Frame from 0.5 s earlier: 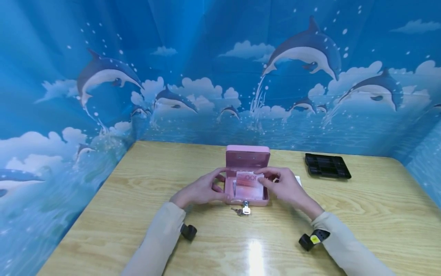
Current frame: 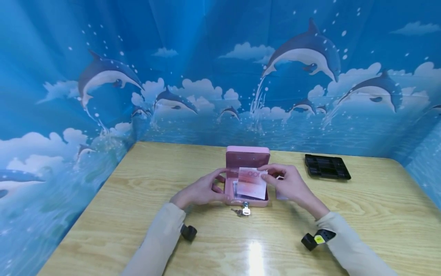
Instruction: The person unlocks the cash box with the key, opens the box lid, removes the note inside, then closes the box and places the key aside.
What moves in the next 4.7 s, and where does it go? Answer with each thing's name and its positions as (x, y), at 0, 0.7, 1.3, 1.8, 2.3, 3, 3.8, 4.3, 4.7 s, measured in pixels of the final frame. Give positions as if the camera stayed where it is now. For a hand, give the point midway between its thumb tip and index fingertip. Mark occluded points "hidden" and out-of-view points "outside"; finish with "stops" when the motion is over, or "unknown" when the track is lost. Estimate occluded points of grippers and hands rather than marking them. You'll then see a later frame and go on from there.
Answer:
red 100-yuan banknote: (252, 183) (259, 181) (267, 177) (281, 180) (295, 184) (316, 186) (327, 192) stops
right hand: (259, 174) (268, 171) (277, 166) (292, 168) (308, 170) (327, 173) (335, 178) (330, 180) (331, 180)

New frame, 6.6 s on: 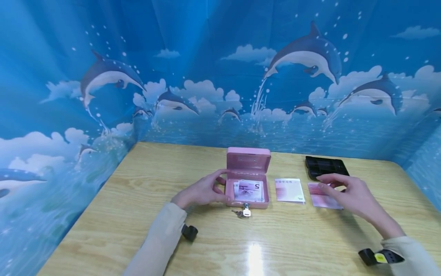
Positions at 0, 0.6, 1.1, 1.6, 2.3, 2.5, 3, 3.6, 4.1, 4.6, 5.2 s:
right hand: (317, 182) (305, 182) (293, 184) (277, 185) (262, 187) (260, 187) (258, 186) (257, 188) (253, 191) stops

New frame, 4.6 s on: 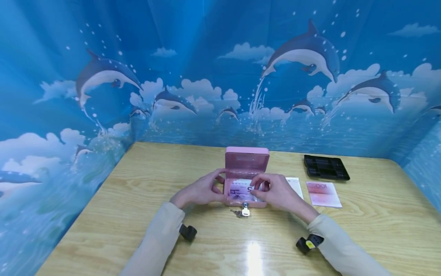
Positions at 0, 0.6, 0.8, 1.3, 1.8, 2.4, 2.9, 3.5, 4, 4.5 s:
purple 5-yuan banknote: (243, 192) (243, 192) (246, 191) (250, 187) (260, 185) (271, 187) (283, 187) (302, 187) (317, 187) (328, 187)
right hand: (251, 192) (251, 191) (252, 187) (257, 179) (266, 177) (277, 177) (289, 177) (309, 176) (324, 177) (335, 178)

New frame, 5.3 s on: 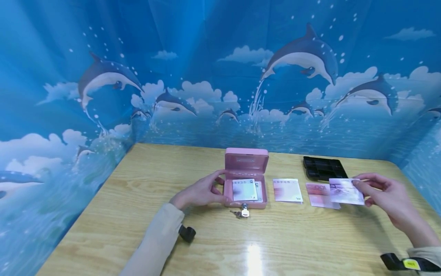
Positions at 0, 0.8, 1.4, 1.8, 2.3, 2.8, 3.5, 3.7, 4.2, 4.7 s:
purple 5-yuan banknote: (346, 191) (357, 195) (355, 197) stops
right hand: (352, 182) (359, 183) (359, 185) (360, 186) (364, 188) (357, 181) (322, 180) (316, 181) (299, 187) (284, 191)

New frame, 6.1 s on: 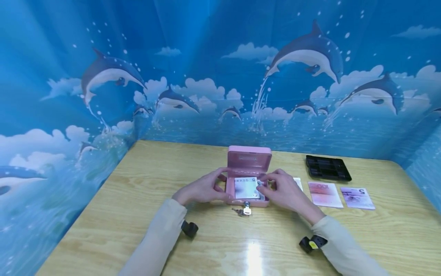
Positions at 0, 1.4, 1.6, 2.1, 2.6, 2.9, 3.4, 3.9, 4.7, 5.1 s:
pale blue-white banknote: (247, 188) (247, 189) (246, 189) (247, 188) (245, 189) (244, 190) (244, 189) (249, 184) (270, 184) (288, 185)
right hand: (258, 185) (251, 188) (252, 190) (254, 188) (253, 188) (252, 189) (251, 186) (256, 176) (277, 173) (297, 172)

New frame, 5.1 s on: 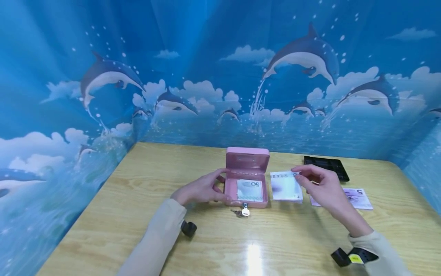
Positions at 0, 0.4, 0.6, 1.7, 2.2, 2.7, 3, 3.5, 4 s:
pale blue-white banknote: (286, 186) (304, 186) (312, 188) (359, 193) (371, 194) (384, 197) (388, 198) stops
right hand: (294, 173) (313, 173) (321, 174) (369, 179) (380, 182) (395, 184) (399, 183) (397, 186) (402, 189)

